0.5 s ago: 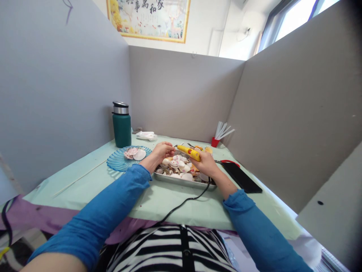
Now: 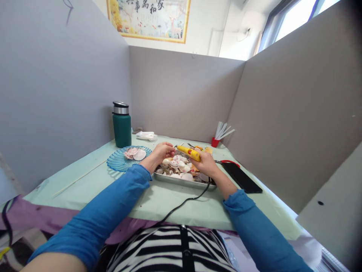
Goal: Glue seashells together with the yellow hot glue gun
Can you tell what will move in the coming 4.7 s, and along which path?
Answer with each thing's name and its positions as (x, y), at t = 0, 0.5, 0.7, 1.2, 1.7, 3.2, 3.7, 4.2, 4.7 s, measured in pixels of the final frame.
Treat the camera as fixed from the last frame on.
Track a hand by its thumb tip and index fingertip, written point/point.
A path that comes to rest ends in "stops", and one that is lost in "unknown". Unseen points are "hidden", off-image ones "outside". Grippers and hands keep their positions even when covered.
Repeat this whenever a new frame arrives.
yellow hot glue gun: (191, 153) (194, 151) (197, 154) (190, 161) (192, 165) stops
small pinkish seashell: (174, 149) (172, 148) (173, 147) (173, 147) (175, 146) (180, 147) (181, 149) stops
white glued seashell cluster: hidden (177, 160) (177, 160) (177, 160) (177, 160) (184, 150) stops
left hand: (176, 150)/(172, 146) (173, 150)/(172, 145) (175, 149)/(171, 144) (177, 147)/(173, 144) (178, 148)/(174, 145) (176, 150)/(181, 144) (182, 153)/(181, 149) (183, 150)/(180, 148) (183, 150)/(181, 146)
right hand: (191, 158)/(190, 157) (192, 156)/(193, 156) (194, 158)/(196, 153) (185, 162)/(185, 157) (185, 151)/(183, 154) (187, 147)/(186, 149) stops

